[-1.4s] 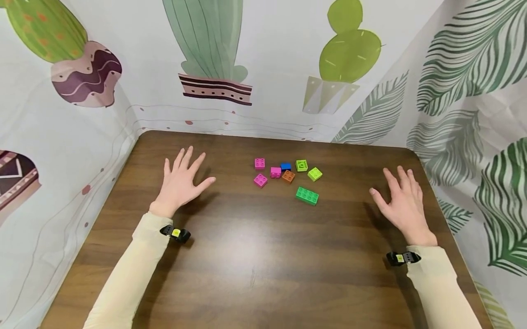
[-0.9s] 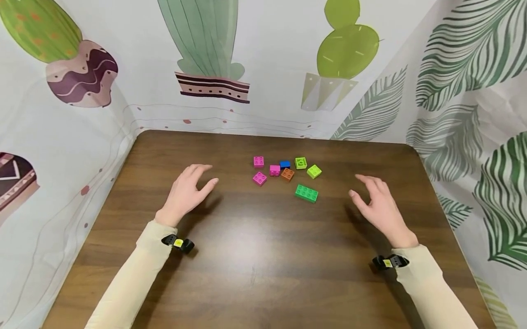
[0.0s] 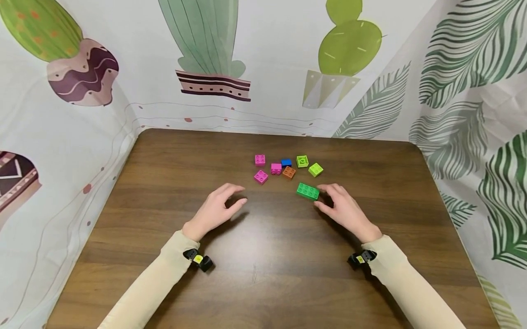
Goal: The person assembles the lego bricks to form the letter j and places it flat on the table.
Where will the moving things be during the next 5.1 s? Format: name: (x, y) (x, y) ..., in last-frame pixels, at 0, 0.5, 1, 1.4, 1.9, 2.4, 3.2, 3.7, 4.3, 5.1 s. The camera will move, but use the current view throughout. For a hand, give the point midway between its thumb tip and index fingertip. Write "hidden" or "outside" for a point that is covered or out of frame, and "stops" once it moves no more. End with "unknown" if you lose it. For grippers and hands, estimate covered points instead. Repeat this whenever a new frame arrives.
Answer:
long green lego brick: (308, 192) (305, 192) (290, 199) (276, 211) stops
left hand: (246, 196) (254, 201) (260, 204) (267, 209) stops
right hand: (318, 197) (313, 194) (299, 201) (286, 211) (281, 215) (281, 213) (281, 213) (281, 213) (300, 188) (317, 169)

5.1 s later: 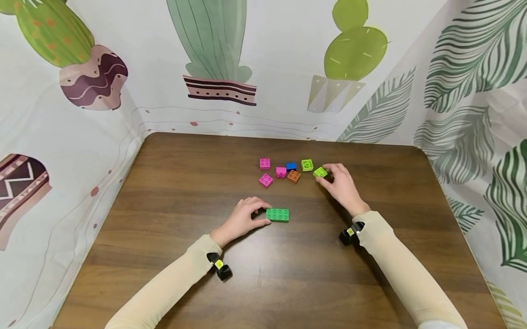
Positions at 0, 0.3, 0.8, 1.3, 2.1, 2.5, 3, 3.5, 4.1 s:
lime square lego brick: (320, 172) (320, 172) (319, 175) (318, 184) (311, 198) (312, 202) (309, 203) (301, 202) (292, 209)
right hand: (322, 173) (322, 173) (322, 176) (321, 185) (315, 197) (313, 196) (311, 201) (305, 201) (294, 210)

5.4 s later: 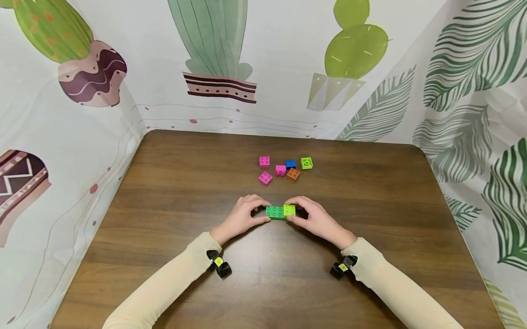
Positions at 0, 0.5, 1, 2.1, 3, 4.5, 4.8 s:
pink square lego brick: (266, 178) (266, 178) (266, 178) (266, 178) (268, 178) (265, 207) (265, 209)
left hand: (272, 214) (272, 214) (272, 214) (263, 191) (268, 181) (265, 208) (266, 210)

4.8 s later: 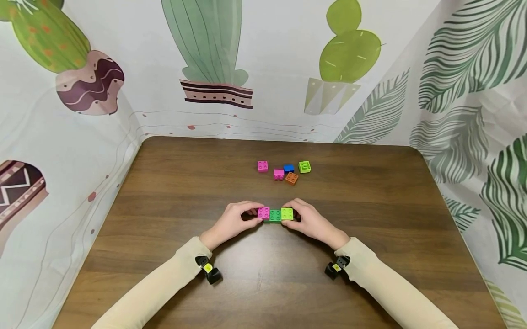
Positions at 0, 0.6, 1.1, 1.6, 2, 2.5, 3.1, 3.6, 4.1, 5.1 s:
pink square lego brick: (263, 165) (263, 165) (263, 165) (263, 165) (263, 165) (263, 165) (263, 165) (263, 165) (268, 168) (277, 167)
left hand: (264, 214) (265, 215) (274, 216) (278, 218) (280, 218) (277, 216) stops
right hand: (284, 217) (287, 217) (287, 219) (288, 218) (286, 218) (290, 208) (288, 174) (269, 168) (271, 172) (277, 169)

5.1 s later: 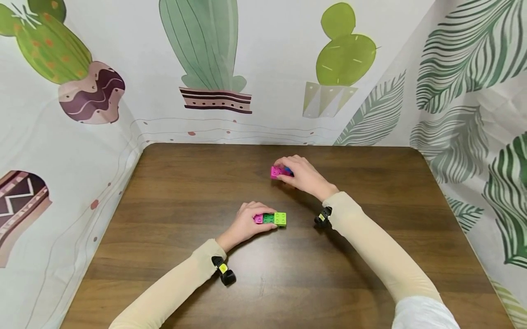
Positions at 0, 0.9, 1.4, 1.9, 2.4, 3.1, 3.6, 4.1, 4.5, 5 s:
long green lego brick: (268, 218) (268, 219) (269, 219) (269, 219) (269, 218) (271, 214) (274, 206) stops
pink square lego brick: (259, 218) (258, 219) (258, 219) (259, 219) (259, 219) (261, 214) (264, 206) stops
pink square lego brick: (277, 171) (289, 192) (285, 208) (281, 215) (280, 215) (282, 210) (285, 202) stops
left hand: (277, 221) (277, 221) (277, 221) (276, 221) (276, 220) (279, 216) (282, 206) stops
right hand: (277, 172) (291, 195) (287, 211) (283, 218) (282, 219) (283, 213) (291, 195) (306, 173) (303, 174) (304, 179)

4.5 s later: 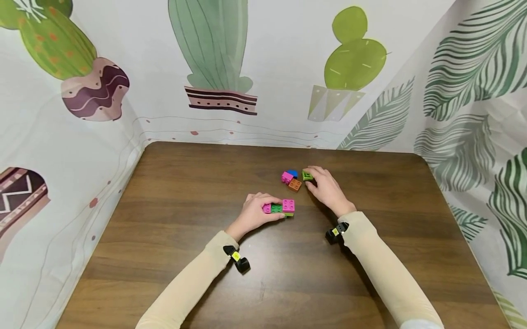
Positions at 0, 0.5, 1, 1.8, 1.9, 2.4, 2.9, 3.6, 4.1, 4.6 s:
lime square lego brick: (307, 175) (308, 181) (308, 179) (308, 184) (305, 184) (298, 189) (293, 197) (291, 200) stops
right hand: (307, 177) (307, 182) (307, 176) (308, 183) (308, 186) (301, 195) (292, 198) (290, 201) stops

